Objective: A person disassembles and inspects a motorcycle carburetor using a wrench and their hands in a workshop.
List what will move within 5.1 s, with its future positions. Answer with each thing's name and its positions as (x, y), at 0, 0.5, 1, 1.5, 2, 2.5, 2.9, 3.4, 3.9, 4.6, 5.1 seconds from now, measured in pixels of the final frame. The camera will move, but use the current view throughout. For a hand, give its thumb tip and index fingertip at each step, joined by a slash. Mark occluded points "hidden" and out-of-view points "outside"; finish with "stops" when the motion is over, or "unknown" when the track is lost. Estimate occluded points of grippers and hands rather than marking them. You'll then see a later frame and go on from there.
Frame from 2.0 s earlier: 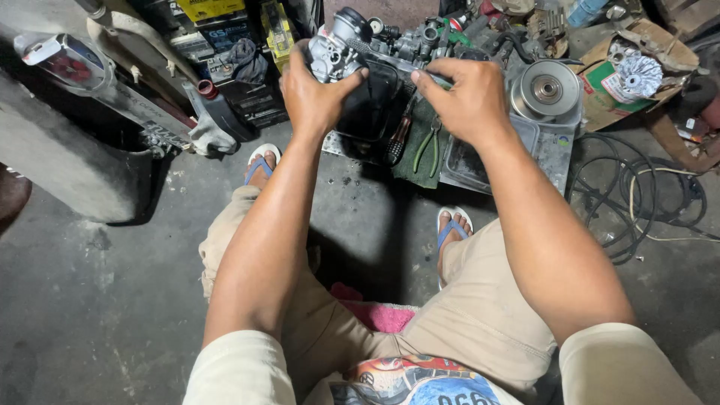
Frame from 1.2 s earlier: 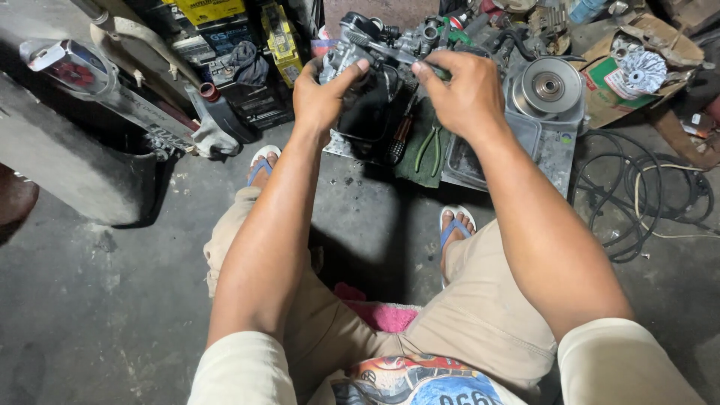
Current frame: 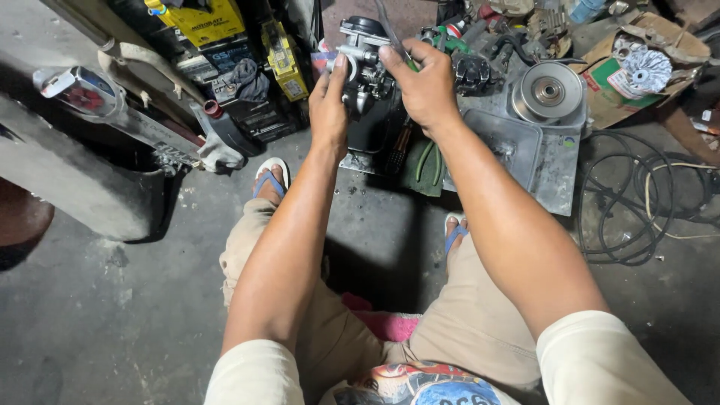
silver carburetor with black cap: (364, 61) (364, 70) (371, 82) (365, 86) (350, 85) (341, 88) (340, 83) (336, 75) (330, 77) (337, 78) (339, 72)
green-handled cleaning brush: (393, 36) (411, 17) (412, 15) (394, 16) (397, 101) (401, 100) (413, 64) (395, 78) (387, 77) (395, 75) (393, 76)
left hand: (341, 61)/(350, 57) (321, 59)/(357, 71) (313, 62)/(366, 79) (362, 85)/(363, 99) (335, 70)/(347, 99) (325, 67)/(341, 96) (318, 64)/(338, 93) (319, 58)/(337, 93) (331, 62)/(332, 107) (340, 64)/(336, 103) (336, 67)/(335, 98)
right hand: (382, 48)/(382, 54) (405, 38)/(407, 29) (405, 38)/(400, 31) (392, 48)/(388, 44) (402, 113)/(410, 111) (407, 109)/(410, 112) (431, 75)/(427, 66) (412, 89)/(417, 88) (408, 88)/(413, 85) (416, 86)/(419, 82) (417, 83)/(418, 89)

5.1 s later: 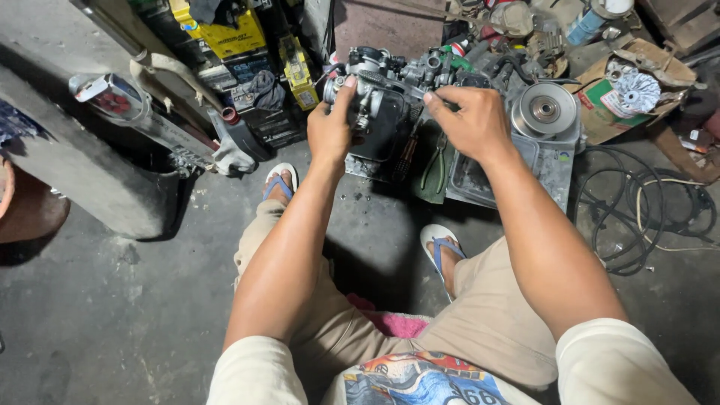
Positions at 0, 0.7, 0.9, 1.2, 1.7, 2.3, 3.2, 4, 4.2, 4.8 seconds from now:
silver carburetor with black cap: (360, 85) (350, 81) (359, 84) (349, 73) (347, 71) (345, 71) (347, 70) (358, 72) (357, 70) (364, 72)
green-handled cleaning brush: (409, 91) (399, 98) (397, 95) (392, 110) (394, 95) (372, 106) (391, 116) (393, 111) (396, 122) (408, 116)
left hand: (360, 81)/(354, 108) (354, 78)/(342, 99) (375, 84)/(347, 96) (337, 71)/(348, 90) (315, 74)/(338, 70) (312, 75)/(341, 66) (304, 78)/(324, 62) (320, 78)/(346, 69) (318, 77)/(346, 62) (328, 76)/(351, 63)
right hand: (431, 98)/(431, 103) (418, 113)/(418, 113) (412, 113)/(412, 115) (405, 123)/(410, 124) (414, 118)/(415, 109) (400, 135)/(394, 114) (417, 135)/(411, 119) (414, 133)/(411, 115) (419, 141)/(413, 126) (427, 130)/(424, 115)

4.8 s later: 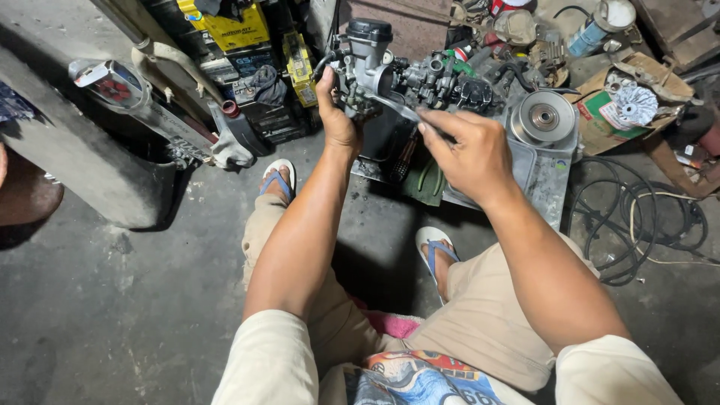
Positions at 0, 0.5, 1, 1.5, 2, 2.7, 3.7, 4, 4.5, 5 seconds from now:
silver carburetor with black cap: (363, 69) (345, 65) (342, 70) (336, 71) (334, 69) (345, 75) (347, 75) (354, 76) (358, 73) (351, 71)
green-handled cleaning brush: (405, 113) (404, 106) (397, 106) (396, 109) (396, 108) (394, 106) (429, 101) (414, 129) (430, 96) (427, 81)
left hand: (327, 70)/(350, 58) (315, 64)/(334, 57) (316, 60)/(349, 80) (312, 58)/(339, 83) (302, 62)/(341, 81) (299, 73)/(327, 75) (305, 64)/(334, 67) (329, 65)/(352, 77) (334, 65)/(346, 70) (346, 66)/(317, 82)
right hand: (423, 127)/(420, 112) (421, 123)/(419, 108) (416, 123)/(411, 108) (416, 124)/(412, 108) (417, 123)/(411, 107) (416, 120)/(409, 104) (441, 115)/(442, 106) (417, 134)/(420, 132) (433, 104)/(433, 111) (446, 95)/(448, 90)

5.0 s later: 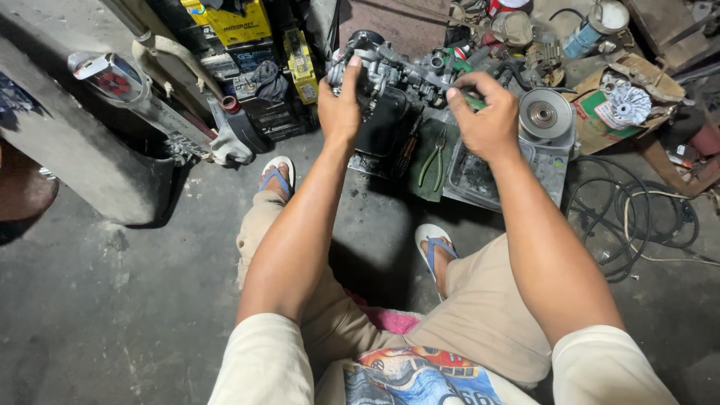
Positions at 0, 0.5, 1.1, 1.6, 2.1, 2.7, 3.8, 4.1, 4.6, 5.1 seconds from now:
silver carburetor with black cap: (358, 68) (358, 66) (365, 67) (360, 61) (389, 75) (392, 78) (368, 70) (395, 83) (383, 76) (371, 69)
left hand: (354, 62)/(323, 79) (354, 59)/(332, 72) (357, 64)/(349, 71) (382, 73)/(333, 59) (407, 102)/(358, 54) (412, 105)/(362, 57) (392, 93)/(340, 58) (410, 112)/(365, 61) (401, 101)/(353, 56) (394, 89)/(343, 56)

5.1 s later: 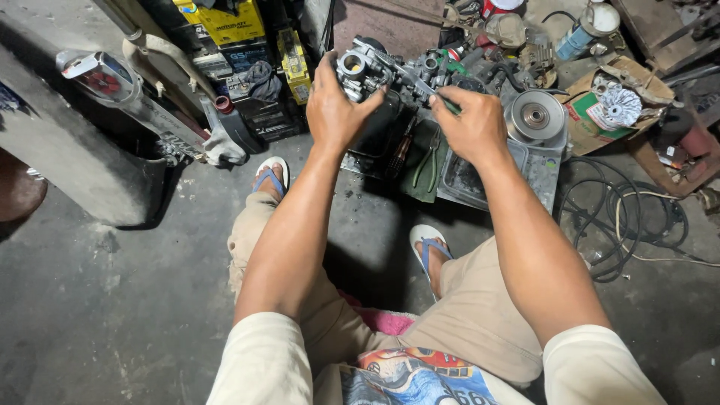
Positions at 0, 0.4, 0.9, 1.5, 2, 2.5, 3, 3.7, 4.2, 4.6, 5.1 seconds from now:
silver carburetor with black cap: (361, 68) (378, 77) (376, 76) (368, 74) (368, 74) (377, 77) (378, 79) (386, 84) (363, 71) (387, 83) (375, 75)
left hand: (385, 88)/(333, 54) (398, 100)/(347, 57) (395, 101)/(344, 60) (390, 95)/(336, 55) (390, 95)/(336, 56) (394, 100)/(347, 60) (397, 103)/(350, 59) (402, 116)/(358, 61) (384, 93)/(331, 53) (402, 112)/(358, 60) (396, 101)/(345, 54)

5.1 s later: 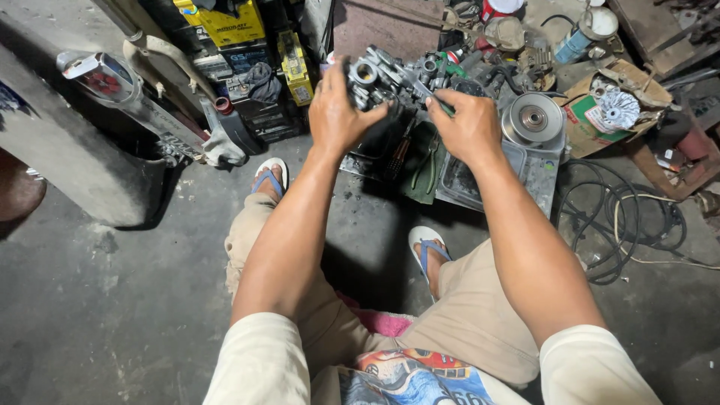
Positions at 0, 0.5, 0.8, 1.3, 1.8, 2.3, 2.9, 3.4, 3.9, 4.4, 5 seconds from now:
silver carburetor with black cap: (372, 78) (359, 69) (376, 81) (356, 69) (380, 82) (380, 83) (367, 77) (358, 73) (381, 84) (365, 67) (381, 73)
green-handled cleaning brush: (415, 85) (409, 86) (415, 87) (409, 85) (416, 87) (416, 85) (411, 86) (409, 88) (414, 87) (444, 55) (426, 53)
left hand: (394, 103)/(343, 56) (380, 92)/(331, 53) (393, 107)/(346, 60) (378, 90)/(326, 55) (395, 108)/(350, 61) (397, 112)/(351, 62) (388, 103)/(334, 55) (379, 92)/(325, 57) (394, 115)/(351, 62) (382, 93)/(336, 51) (392, 109)/(358, 56)
right hand: (431, 100)/(435, 94) (430, 106)/(435, 98) (428, 102)/(432, 95) (428, 106)/(433, 100) (430, 102)/(434, 95) (428, 100)/(434, 94) (428, 103)/(432, 97) (428, 107)/(434, 101) (428, 103)/(431, 97) (442, 92)/(444, 89) (398, 71)/(408, 50)

